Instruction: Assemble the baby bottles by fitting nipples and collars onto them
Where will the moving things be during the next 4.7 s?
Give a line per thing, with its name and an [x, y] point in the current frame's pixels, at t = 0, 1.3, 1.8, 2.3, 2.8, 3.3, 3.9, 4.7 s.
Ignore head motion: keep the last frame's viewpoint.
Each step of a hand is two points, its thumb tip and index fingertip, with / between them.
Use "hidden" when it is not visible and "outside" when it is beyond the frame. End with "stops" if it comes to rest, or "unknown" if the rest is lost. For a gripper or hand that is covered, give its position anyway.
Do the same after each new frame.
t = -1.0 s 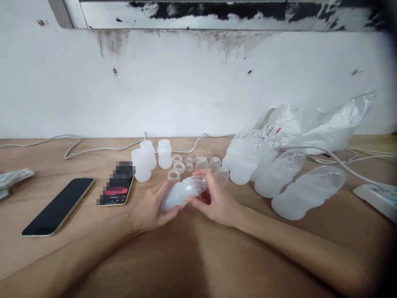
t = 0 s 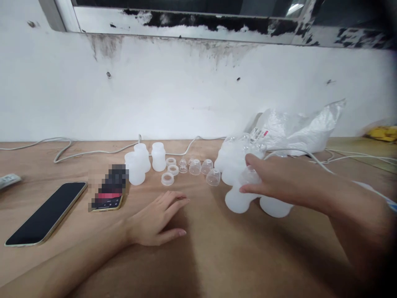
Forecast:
capped frosted baby bottle: [244, 190] [247, 176] stops
translucent screw collar: [167, 179] [167, 179] [167, 179] [167, 179] [167, 179] [167, 179] [168, 180] [165, 188]
clear silicone nipple: [183, 166] [183, 166] [183, 166] [183, 166] [183, 166] [183, 166] [181, 167] [179, 190]
left hand: [182, 234]/[191, 203] [173, 229]/[182, 197] unknown
right hand: [243, 185]/[257, 176] [191, 204]/[188, 173] [186, 237]/[176, 200] unknown

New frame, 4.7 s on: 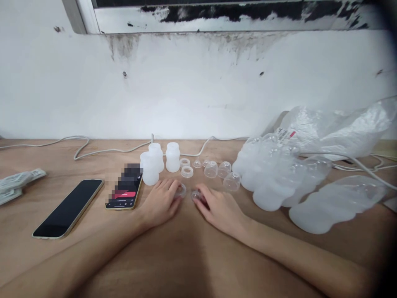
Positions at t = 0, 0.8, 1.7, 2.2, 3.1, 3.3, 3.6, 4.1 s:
translucent screw collar: [181, 190] [190, 196] [191, 200] [193, 203] [189, 197] [189, 201] stops
clear silicone nipple: [196, 195] [197, 196] [195, 199] [196, 204] [191, 197] [192, 202] stops
left hand: [181, 197]/[182, 191] [189, 206]/[192, 189] [189, 212]/[193, 193] [189, 212]/[196, 193] [189, 210]/[190, 184] [192, 215]/[194, 187] [191, 214]/[191, 193] [189, 211]/[188, 194]
right hand: [200, 198]/[198, 193] [199, 201]/[190, 193] [195, 201]/[193, 183] [193, 204]/[191, 190] [197, 202]/[195, 208] [196, 207]/[197, 214] [198, 205]/[207, 216] [199, 206]/[209, 218]

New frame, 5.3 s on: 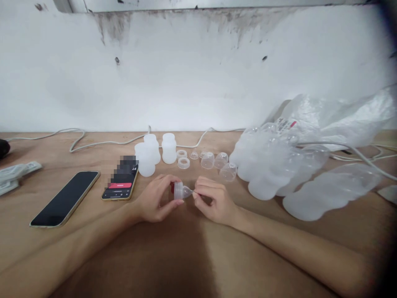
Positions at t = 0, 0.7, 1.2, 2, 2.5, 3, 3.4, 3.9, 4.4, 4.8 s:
translucent screw collar: [179, 191] [179, 189] [189, 180] [192, 176] [191, 182] [189, 183] [190, 188] stops
clear silicone nipple: [187, 192] [188, 188] [198, 180] [201, 177] [200, 182] [197, 183] [199, 187] stops
frosted bottle body: [145, 160] [145, 160] [145, 160] [169, 182] [174, 186] [172, 186] [174, 189] stops
left hand: [181, 200]/[181, 184] [182, 199]/[180, 181] [168, 176]/[149, 146] [171, 189]/[172, 169] [173, 194]/[179, 171] [173, 193]/[173, 175] [175, 196]/[178, 180] stops
right hand: [194, 193]/[202, 205] [191, 191]/[190, 190] [187, 191]/[188, 173] [193, 184]/[192, 167] [191, 192]/[188, 174] [192, 190]/[185, 176] [189, 192]/[191, 185] [195, 180]/[193, 185] [190, 190]/[191, 181] [191, 183]/[193, 187]

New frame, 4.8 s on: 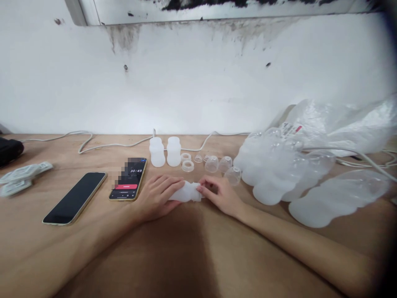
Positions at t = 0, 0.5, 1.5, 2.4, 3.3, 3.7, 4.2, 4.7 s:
translucent screw collar: [195, 192] [195, 189] [194, 188] [194, 190] [193, 190] [196, 190] [188, 178] [188, 174]
clear silicone nipple: [203, 191] [203, 189] [204, 189] [203, 190] [204, 189] [205, 189] [197, 175] [195, 170]
frosted bottle body: [181, 192] [180, 190] [180, 189] [179, 191] [181, 190] [184, 190] [175, 184] [173, 183]
clear dome cap: [233, 175] [233, 175] [233, 175] [233, 175] [233, 175] [225, 183] [216, 190] [205, 168]
left hand: [181, 198]/[185, 183] [181, 196]/[183, 181] [181, 197]/[183, 181] [182, 200]/[183, 182] [178, 193]/[181, 186] [182, 197]/[183, 186] [179, 191]/[175, 176] [178, 190]/[173, 174]
right hand: [196, 186]/[197, 190] [193, 196]/[194, 182] [194, 197]/[195, 184] [193, 199]/[192, 182] [188, 181]/[191, 197] [211, 167]/[222, 158] [217, 189]/[214, 184] [205, 169]/[198, 160]

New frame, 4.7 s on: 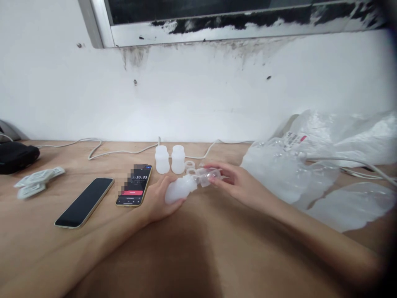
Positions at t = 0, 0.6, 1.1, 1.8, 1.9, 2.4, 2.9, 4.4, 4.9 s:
translucent screw collar: [192, 182] [197, 194] [200, 206] [200, 208] [201, 209] [284, 195] [252, 176] [250, 163] [250, 163]
clear silicone nipple: [199, 178] [206, 192] [210, 207] [210, 207] [211, 209] [302, 188] hidden [255, 153] [255, 153]
frosted bottle body: [177, 190] [182, 198] [185, 207] [184, 209] [185, 209] [266, 215] [243, 188] [241, 180] [241, 180]
clear dome cap: [209, 176] [210, 192] [210, 207] [210, 207] [212, 209] [306, 187] hidden [256, 151] [256, 151]
left hand: [183, 197]/[178, 182] [186, 207]/[184, 187] [186, 217]/[190, 197] [190, 220]/[189, 199] [191, 222]/[190, 201] [212, 234]/[208, 190] [215, 240]/[212, 197] [153, 218]/[162, 205] [189, 201]/[193, 189]
right hand: [209, 178]/[202, 168] [203, 199]/[197, 182] [201, 218]/[202, 204] [201, 221]/[204, 204] [203, 225]/[206, 207] [287, 201]/[269, 180] [254, 180]/[246, 170] unknown

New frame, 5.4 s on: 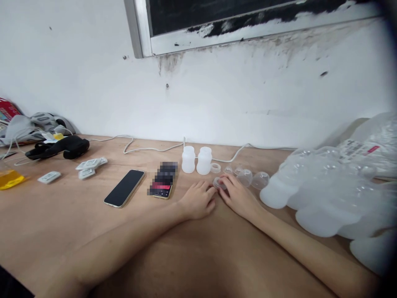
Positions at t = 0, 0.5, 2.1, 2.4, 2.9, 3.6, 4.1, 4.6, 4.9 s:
translucent screw collar: [218, 183] [220, 185] [215, 192] [215, 193] [215, 184] [219, 189] [217, 188] [216, 189] [218, 192]
clear silicone nipple: [239, 171] [239, 171] [236, 170] [229, 199] [223, 192] [223, 193] [218, 195] stops
left hand: [215, 203]/[220, 192] [215, 203]/[219, 193] [215, 198]/[221, 192] [215, 198]/[220, 191] [214, 190]/[219, 178] [220, 197]/[224, 183] [217, 192]/[221, 182] [212, 185]/[218, 178] [218, 190]/[225, 183]
right hand: [222, 187]/[218, 185] [222, 188]/[219, 185] [243, 165]/[236, 167] [233, 199]/[224, 188] [222, 194]/[217, 190] [222, 195]/[225, 195] [223, 195]/[222, 195] stops

